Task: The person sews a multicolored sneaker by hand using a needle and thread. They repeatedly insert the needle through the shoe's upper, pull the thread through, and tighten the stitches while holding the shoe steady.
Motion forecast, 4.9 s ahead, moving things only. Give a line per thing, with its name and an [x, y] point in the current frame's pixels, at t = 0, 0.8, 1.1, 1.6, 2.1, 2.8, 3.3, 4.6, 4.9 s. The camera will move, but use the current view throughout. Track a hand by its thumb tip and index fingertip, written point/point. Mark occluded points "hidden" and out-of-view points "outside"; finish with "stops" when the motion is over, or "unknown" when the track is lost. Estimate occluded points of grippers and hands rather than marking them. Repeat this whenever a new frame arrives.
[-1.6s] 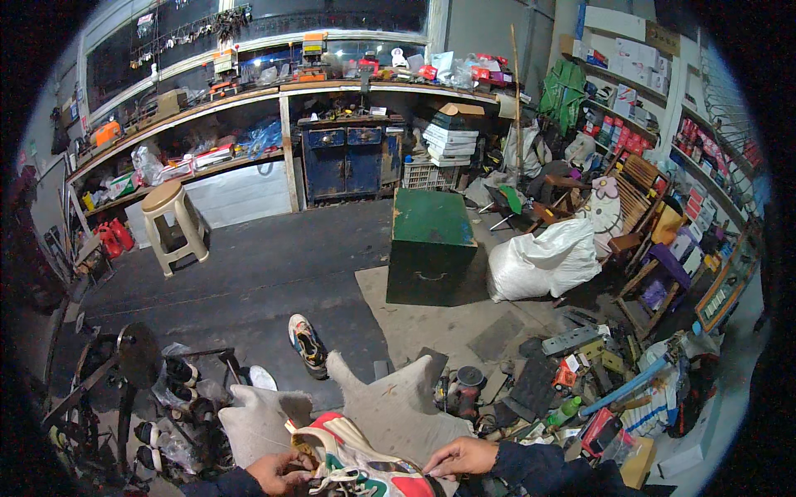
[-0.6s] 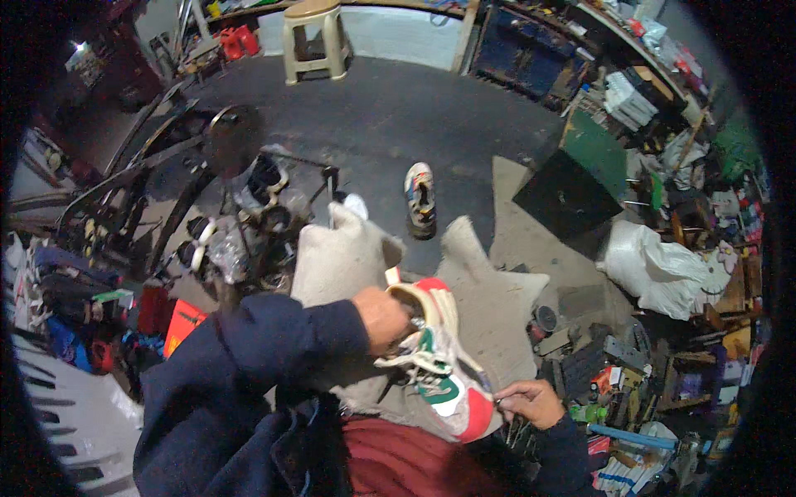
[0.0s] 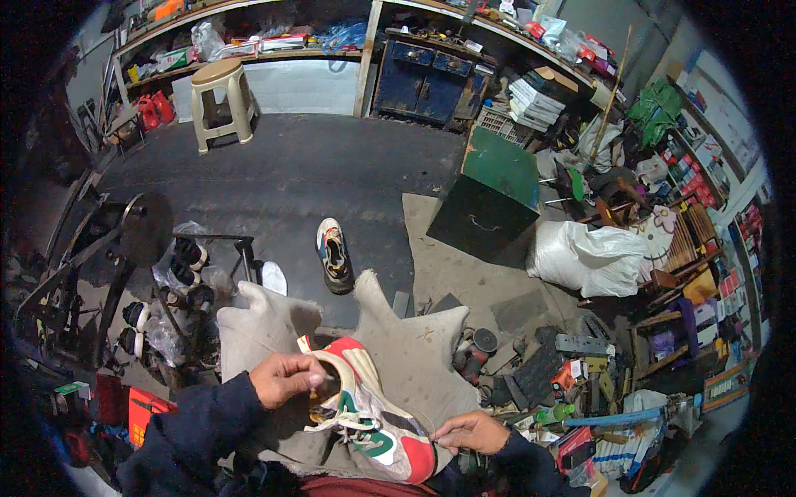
cream, red and green sneaker: [371, 416] [369, 415] [365, 412] [366, 411] [362, 409] [367, 424] [367, 424] [346, 398] [348, 399]
metal stitching awl needle: [435, 439] [438, 444] [436, 444] [438, 448] [434, 444] [444, 441] [440, 439] [430, 456] [433, 451]
left hand: [322, 378]/[322, 387] [381, 437]/[395, 435] [384, 435]/[401, 440] [382, 427]/[398, 431] [377, 427]/[390, 433] [369, 403]/[377, 415] [366, 408]/[348, 420] [419, 475]/[417, 434] [415, 477]/[413, 444]
right hand: [439, 442]/[430, 440] [443, 448]/[435, 441] [441, 449]/[432, 440] [436, 451]/[431, 438] [425, 453]/[432, 446] [465, 437]/[441, 429] [412, 447]/[434, 445] [423, 448]/[421, 456] [425, 460]/[418, 457]

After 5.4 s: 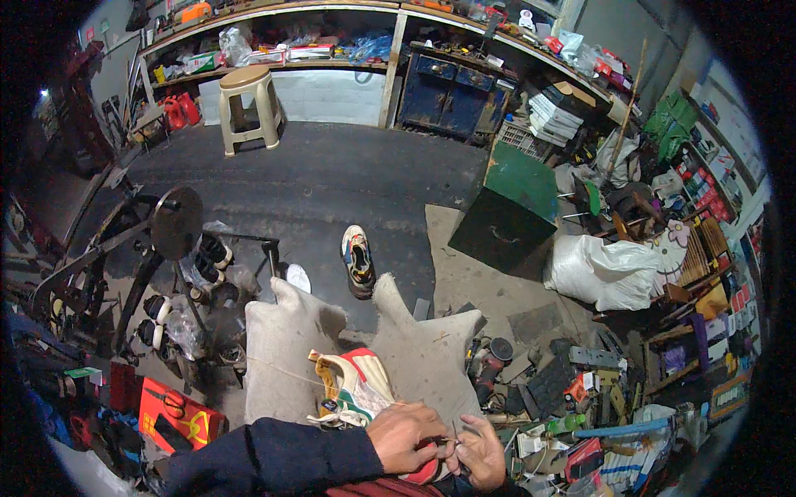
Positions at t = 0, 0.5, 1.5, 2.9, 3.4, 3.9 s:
metal stitching awl needle: [453, 444] [447, 436] [502, 415] [457, 443] [446, 437] [564, 411]
tan sewing thread: [284, 370] [282, 369] [466, 418] [413, 423] [410, 422] [418, 424]
left hand: [437, 452]/[447, 436] [437, 437]/[436, 428] [429, 426]/[428, 421] [414, 423]/[416, 420] stops
right hand: [459, 447]/[463, 418] [446, 446]/[445, 428] [530, 412]/[508, 409] [457, 450]/[456, 441] [442, 441]/[442, 436] [592, 394]/[582, 378]

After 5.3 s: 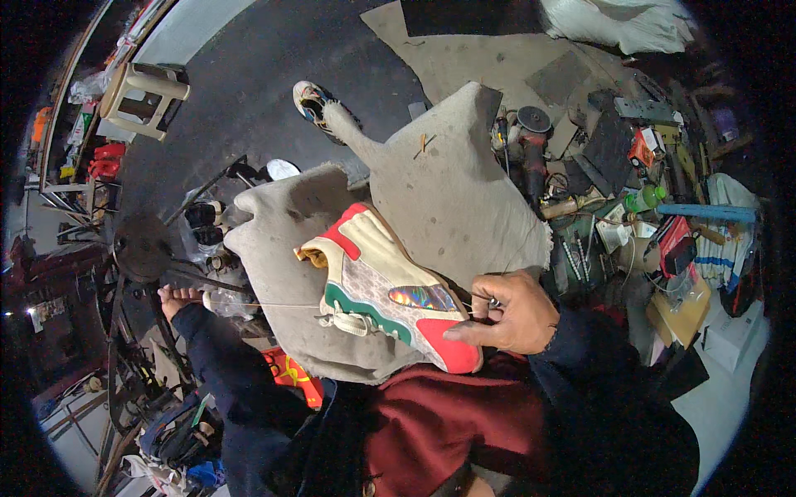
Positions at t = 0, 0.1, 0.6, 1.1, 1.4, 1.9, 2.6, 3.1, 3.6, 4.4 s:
cream, red and green sneaker: [388, 288] [386, 288] [387, 282] [386, 286] [383, 263] [374, 275] [377, 277] [371, 272] [370, 270] [390, 287]
metal stitching awl needle: [488, 301] [486, 308] [482, 316] [481, 312] [474, 316] [561, 227] [480, 347] [482, 339] [473, 328] [498, 313]
tan sewing thread: [267, 304] [273, 312] [282, 326] [280, 309] [300, 286] [300, 286] [300, 286] [300, 286] [300, 286] [282, 295]
left hand: [157, 288]/[166, 284] [163, 290]/[170, 286] [181, 289]/[188, 288] [189, 280]/[192, 280] [426, 354]/[407, 298] [453, 373]/[440, 298] [452, 370]/[442, 297] [467, 361]/[457, 281] [460, 346]/[461, 276] [228, 273]/[234, 270]
right hand: [449, 341]/[487, 321] [449, 343]/[485, 326] [446, 332]/[480, 325] [446, 320]/[475, 316] [440, 323]/[455, 314] [561, 224]/[560, 216] [502, 362]/[475, 341] [514, 349]/[482, 333] [496, 332]/[474, 330] [506, 321]/[485, 312]

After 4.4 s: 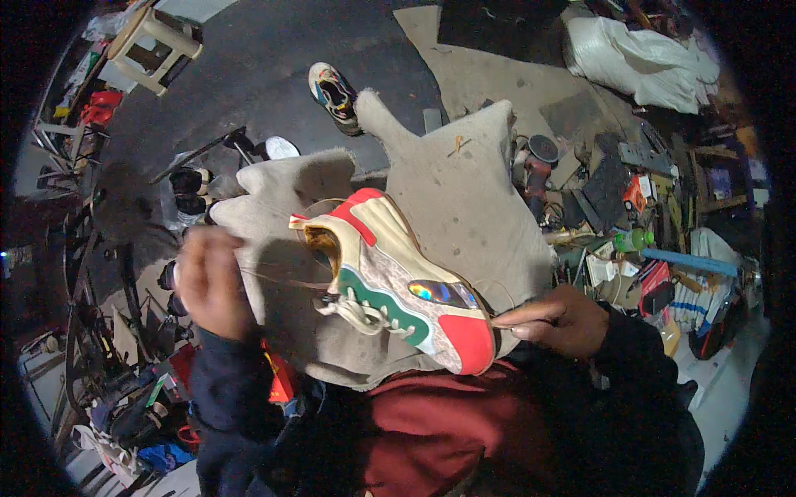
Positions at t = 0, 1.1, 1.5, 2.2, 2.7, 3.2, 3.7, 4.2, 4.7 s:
cream, red and green sneaker: [400, 286] [419, 284] [420, 277] [410, 269] [416, 272] [426, 268] [426, 270] [433, 277] [434, 273]
metal stitching awl needle: [507, 326] [521, 317] [524, 304] [522, 300] [521, 297] [525, 286] [523, 284] stops
left hand: [224, 242]/[230, 240] [442, 345]/[467, 324] unknown
right hand: [517, 333]/[493, 323] [523, 330]/[506, 316] [531, 301]/[514, 287] [504, 298]/[497, 294] [518, 300]/[511, 296] [514, 293]/[510, 286] [514, 292]/[508, 285] [517, 287]/[507, 283] [515, 292]/[507, 290]

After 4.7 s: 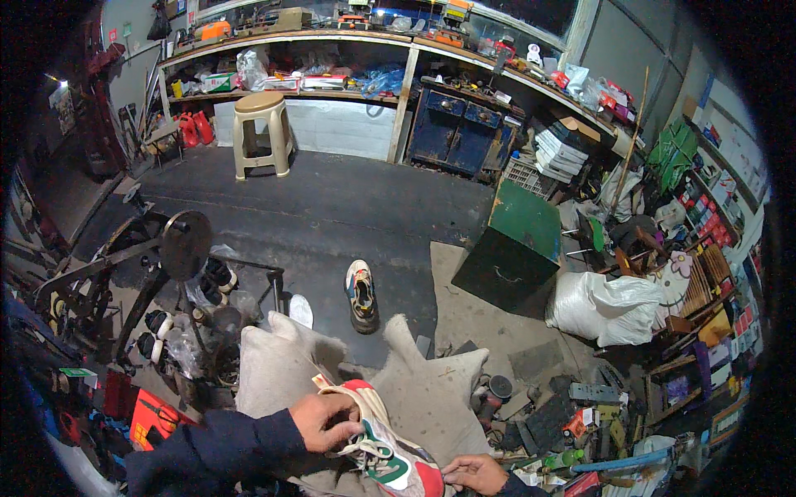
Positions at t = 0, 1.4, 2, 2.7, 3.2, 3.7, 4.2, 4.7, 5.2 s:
cream, red and green sneaker: [389, 445] [381, 443] [378, 442] [380, 446] [390, 450] [387, 450] [380, 447] [360, 432] [366, 433]
metal stitching awl needle: [449, 472] [445, 476] [445, 474] [478, 476] [547, 488] [463, 471] [464, 471] [439, 481] [441, 478]
tan sewing thread: hidden hidden hidden [455, 480] [497, 479] [331, 448] [259, 394] [283, 423] [283, 423]
left hand: [358, 428]/[344, 424] [400, 461]/[406, 471] [392, 460]/[398, 469] [386, 455]/[393, 463] [383, 428]/[392, 441] [339, 440]/[321, 433] [177, 308]/[187, 328] outside/[437, 468] outside/[427, 481]
right hand: [443, 478]/[437, 476] [439, 475]/[437, 474] [436, 483]/[436, 476] [463, 476]/[468, 465] [580, 470]/[559, 483] [430, 470]/[452, 467] [430, 467]/[451, 467] [431, 481]/[426, 486] [435, 487]/outside

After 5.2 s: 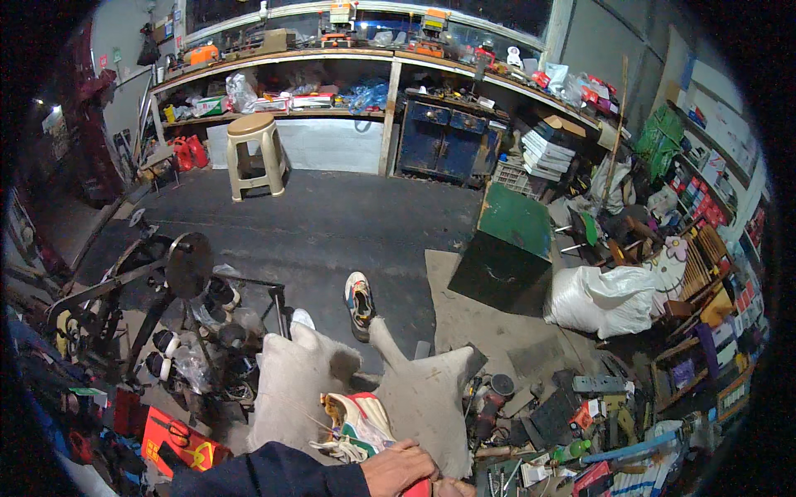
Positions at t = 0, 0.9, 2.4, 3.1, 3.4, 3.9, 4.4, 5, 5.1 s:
cream, red and green sneaker: [369, 432] [366, 432] [369, 435] [390, 463] [380, 451] stops
metal stitching awl needle: [444, 472] [448, 469] [498, 453] [453, 475] [474, 471] [446, 471] stops
tan sewing thread: [305, 413] [296, 420] [462, 467] [420, 458] [303, 403] [252, 382] [317, 417] stops
left hand: outside/[429, 474] [440, 474]/[440, 464] [434, 464]/[432, 456] [395, 433]/[395, 431] [211, 322]/[227, 342] [178, 304]/[191, 311] [316, 414]/[316, 397] [280, 362]/[285, 385] [290, 357]/[293, 380]
right hand: [440, 482]/[434, 493] [443, 475]/[442, 455] [534, 436]/[520, 443] [438, 473]/[434, 474] [483, 453]/[472, 460] [423, 475]/[433, 479] [415, 478]/[435, 484] stops

